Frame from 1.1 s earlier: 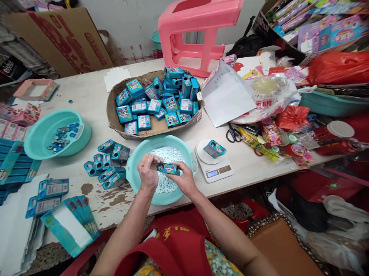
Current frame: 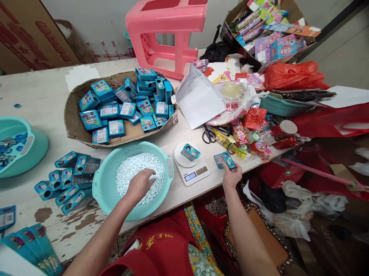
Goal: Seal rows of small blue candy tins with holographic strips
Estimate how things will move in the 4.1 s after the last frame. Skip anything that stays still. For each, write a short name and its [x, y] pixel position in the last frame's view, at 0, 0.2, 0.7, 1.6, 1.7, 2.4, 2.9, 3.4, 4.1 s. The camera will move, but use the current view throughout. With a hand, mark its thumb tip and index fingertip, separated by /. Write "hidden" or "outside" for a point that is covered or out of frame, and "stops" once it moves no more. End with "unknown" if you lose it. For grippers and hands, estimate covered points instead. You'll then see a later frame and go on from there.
small blue candy tin: [225, 160] [225, 160] [225, 161] [154, 174] [154, 174] [140, 186] [143, 180] [189, 151] [189, 152]
small blue candy tin: [190, 152] [190, 152] [108, 181] [74, 217] stops
small blue candy tin: [116, 128] [116, 128] [116, 128] [116, 128] [116, 128] [116, 128] [116, 128] [116, 126] [144, 170]
left hand: [154, 178]/[156, 175] [182, 155]/[185, 144] [105, 192]/[104, 177] [154, 196]/[154, 190] [151, 202]/[150, 200] [107, 170]/[111, 180] [121, 177]/[119, 177] [128, 131]/[115, 124] [144, 188]/[135, 168]
right hand: [225, 162]/[233, 162] [224, 162]/[233, 162] [224, 162]/[235, 162] [150, 181]/[157, 169] [149, 182]/[156, 170] [135, 194]/[134, 184] [140, 186]/[143, 174] [189, 153]/[196, 148] [143, 182]/[152, 162]

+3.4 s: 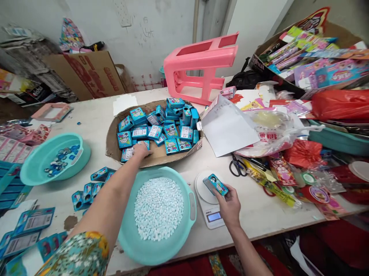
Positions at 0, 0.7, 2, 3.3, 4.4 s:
small blue candy tin: [144, 145] [166, 201] [182, 210] [160, 217] [178, 208]
left hand: [154, 152]/[144, 144] [166, 228]/[159, 200] [175, 230]/[174, 228] [140, 198]/[143, 205] [180, 223]/[181, 218]
right hand: [216, 190]/[224, 183] [166, 221]/[176, 196] [177, 218]/[187, 210] [152, 229]/[153, 216] [172, 215]/[178, 206]

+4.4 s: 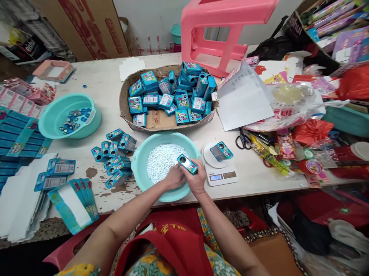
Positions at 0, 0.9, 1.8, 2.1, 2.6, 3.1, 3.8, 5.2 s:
small blue candy tin: [221, 152] [221, 152] [221, 152] [221, 152] [221, 152] [221, 152] [221, 152] [181, 134]
small blue candy tin: [187, 164] [171, 172] [172, 170] [172, 170] [181, 169] [178, 169] [175, 171] [231, 160]
left hand: [188, 176]/[188, 174] [158, 153]/[159, 157] [161, 151]/[163, 156] [162, 151]/[164, 156] [168, 177]/[162, 170] [165, 164]/[164, 168] [159, 147]/[163, 159] [175, 139]/[176, 137]
right hand: [184, 166]/[190, 160] [169, 175]/[170, 168] [169, 175]/[170, 165] [167, 175]/[169, 165] [177, 173]/[181, 164] [176, 172]/[179, 164] [170, 174]/[173, 164] [230, 160]/[238, 156]

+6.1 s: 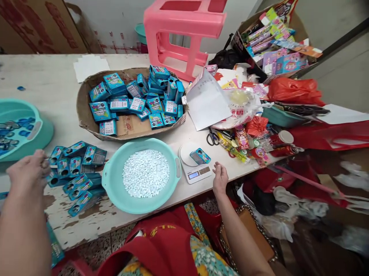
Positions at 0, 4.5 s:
small blue candy tin: [200, 156] [189, 150]
left hand: [46, 150]/[48, 161] [140, 191]/[140, 189]
right hand: [219, 167]/[217, 163] [192, 154]/[194, 146]

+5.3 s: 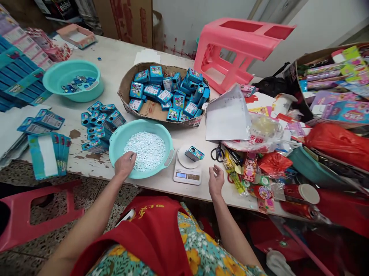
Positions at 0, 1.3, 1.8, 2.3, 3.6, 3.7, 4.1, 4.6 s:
small blue candy tin: [194, 154] [176, 146] [154, 144] [157, 146] [70, 112] [70, 112] [70, 112] hidden
teal basin of white candies: [141, 149] [141, 149] [141, 149] [141, 149] [141, 149] [141, 149] [140, 151] [160, 151]
white digital kitchen scale: [189, 165] [189, 165] [189, 165] [189, 165] [187, 163] [188, 162] [195, 164] [196, 168]
left hand: [135, 155]/[135, 156] [138, 137]/[147, 141] [140, 138]/[142, 134] [145, 145]/[149, 132] unknown
right hand: [211, 168]/[215, 165] [170, 148]/[175, 140] [146, 145]/[151, 139] [146, 146]/[150, 140] [173, 160]/[183, 155] [174, 159]/[183, 154] [183, 158]/[191, 152] [206, 161]/[212, 159]

